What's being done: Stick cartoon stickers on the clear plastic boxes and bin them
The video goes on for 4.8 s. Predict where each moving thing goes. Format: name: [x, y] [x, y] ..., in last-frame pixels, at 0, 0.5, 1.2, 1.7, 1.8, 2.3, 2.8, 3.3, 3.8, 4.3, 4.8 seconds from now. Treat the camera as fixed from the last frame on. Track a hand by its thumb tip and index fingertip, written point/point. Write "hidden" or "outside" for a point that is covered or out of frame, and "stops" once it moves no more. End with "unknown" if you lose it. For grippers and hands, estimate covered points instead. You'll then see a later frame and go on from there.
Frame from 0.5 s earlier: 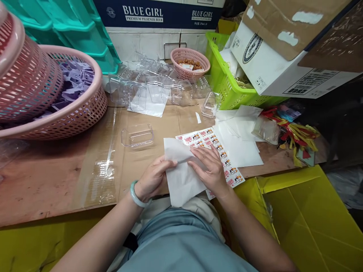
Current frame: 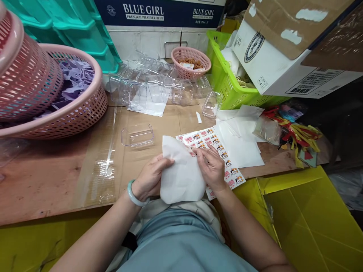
clear plastic box: [137, 136] [137, 136] [137, 136] [137, 136] [140, 139] [152, 158] [156, 169] [155, 172] stops
nearly empty white sticker sheet: [181, 172] [182, 172] [196, 149] stops
cartoon sticker: hidden hidden [169, 152] [183, 134] [177, 135] [164, 151] [160, 163] [154, 171] [149, 173] stops
left hand: [178, 161]/[178, 160] [178, 163]/[181, 159] [167, 153]/[174, 152] [135, 134]/[127, 121] [130, 133]/[128, 123] [142, 168]/[139, 149] [146, 185]/[148, 161] [144, 186]/[149, 159] stops
right hand: [198, 155]/[191, 151] [194, 155]/[190, 153] [171, 168]/[168, 152] [180, 133]/[182, 136] [175, 134]/[179, 133] [161, 149]/[162, 150] [153, 162]/[158, 163] [146, 171]/[153, 171] [142, 173]/[148, 174] stops

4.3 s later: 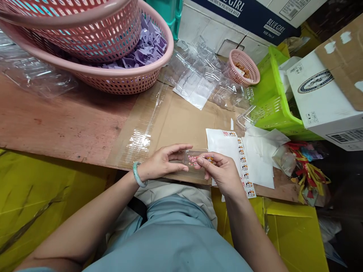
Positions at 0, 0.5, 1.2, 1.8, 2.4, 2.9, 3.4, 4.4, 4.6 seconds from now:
left hand: [189, 170]/[195, 147] [189, 171]/[195, 147] [193, 159]/[191, 149] [196, 161]/[192, 151] [195, 161]/[191, 151] [195, 161]/[191, 151] [199, 168]/[194, 151] stops
right hand: [198, 158]/[196, 160] [198, 157]/[197, 159] [199, 156]/[196, 159] [204, 158]/[203, 149] [201, 160]/[211, 147] [216, 153]/[203, 151] [213, 167]/[207, 151] [212, 158]/[208, 152] [220, 165]/[217, 159]

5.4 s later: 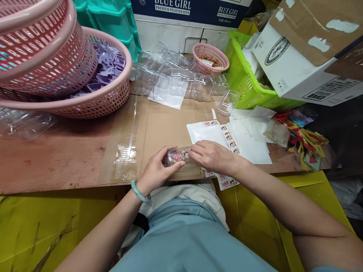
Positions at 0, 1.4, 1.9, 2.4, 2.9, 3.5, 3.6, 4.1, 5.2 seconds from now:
left hand: [183, 163]/[178, 150] [187, 159]/[180, 144] [188, 160]/[179, 144] [188, 159]/[179, 143] [187, 158]/[180, 143] [185, 157]/[180, 142] [183, 157]/[180, 142] [187, 157]/[179, 142] [184, 157]/[184, 139]
right hand: [194, 153]/[196, 159] [194, 156]/[195, 161] [192, 146]/[196, 149] [209, 143]/[210, 147] [190, 153]/[192, 160] [183, 158]/[183, 164] [181, 166]/[178, 170] [190, 141]/[193, 148] [189, 144]/[192, 151]

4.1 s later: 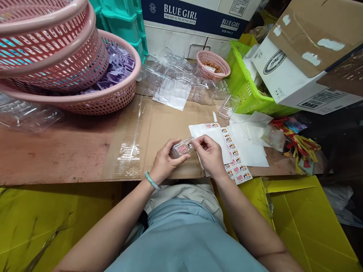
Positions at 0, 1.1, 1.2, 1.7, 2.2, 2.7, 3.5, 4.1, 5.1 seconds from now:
clear plastic box: [183, 148] [184, 149] [183, 148] [184, 147] [181, 147] [181, 147] [176, 148] [181, 156] [179, 156]
cartoon sticker: [185, 148] [185, 149] [185, 149] [189, 148] [204, 140] [195, 148] [204, 135] [190, 146] [182, 154]
left hand: [189, 156]/[181, 141] [186, 156]/[187, 138] [185, 156]/[185, 136] [188, 161]/[186, 137] [182, 160]/[179, 133] [186, 154]/[184, 160] [167, 142]/[174, 135] [176, 165]/[176, 146] [175, 157]/[174, 158]
right hand: [193, 140]/[196, 147] [193, 143]/[195, 149] [193, 142]/[195, 148] [194, 143]/[198, 149] [216, 139]/[219, 147] [213, 143]/[215, 144] [206, 135]/[205, 138] [191, 146]/[192, 150] [188, 149]/[188, 148]

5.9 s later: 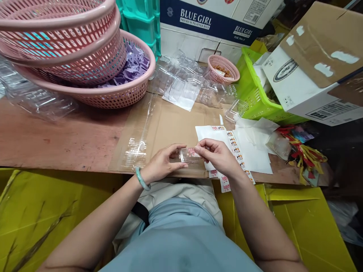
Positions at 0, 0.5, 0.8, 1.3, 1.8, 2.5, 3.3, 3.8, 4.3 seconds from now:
clear plastic box: [190, 156] [191, 158] [190, 157] [190, 158] [191, 158] [191, 158] [193, 161] [188, 155] [130, 124]
cartoon sticker: [193, 152] [192, 157] [191, 157] [191, 158] [192, 158] [192, 161] [194, 163] [189, 159] hidden
left hand: [188, 165]/[187, 147] [189, 168]/[190, 148] [188, 168]/[189, 147] [188, 168]/[190, 147] [189, 168]/[190, 147] [190, 159]/[189, 151] [193, 164]/[189, 156] [187, 158]/[185, 149] [142, 131]/[141, 118]
right hand: [194, 147]/[198, 153] [191, 151]/[195, 158] [191, 152]/[195, 160] [191, 153]/[195, 160] [191, 154]/[194, 160] [198, 158]/[198, 146] [215, 157]/[216, 149] [200, 152]/[198, 142] [168, 111]/[171, 106]

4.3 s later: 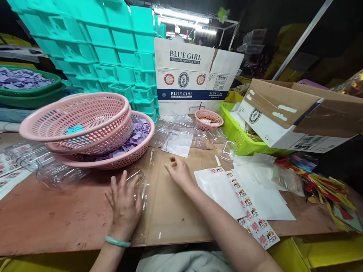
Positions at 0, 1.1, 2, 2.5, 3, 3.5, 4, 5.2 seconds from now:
nearly empty white sticker sheet: [221, 193] [221, 193] [213, 231] [206, 233] [210, 231] [219, 199] [213, 195] [213, 195]
cartoon sticker: [217, 170] [217, 170] [199, 192] [223, 186] [244, 180] [264, 174] [205, 192] [188, 158]
left hand: [143, 191]/[143, 178] [172, 195]/[169, 174] [198, 207]/[197, 199] [204, 217]/[207, 213] [212, 215]/[212, 216] [215, 185]/[215, 173] [202, 196]/[206, 196] [171, 205]/[178, 196]
right hand: [166, 165]/[169, 159] [194, 213]/[194, 187] outside/[215, 261] [207, 214]/[203, 201] [218, 207]/[211, 205] [275, 178]/[267, 172] [209, 203]/[210, 189] [178, 174]/[185, 163]

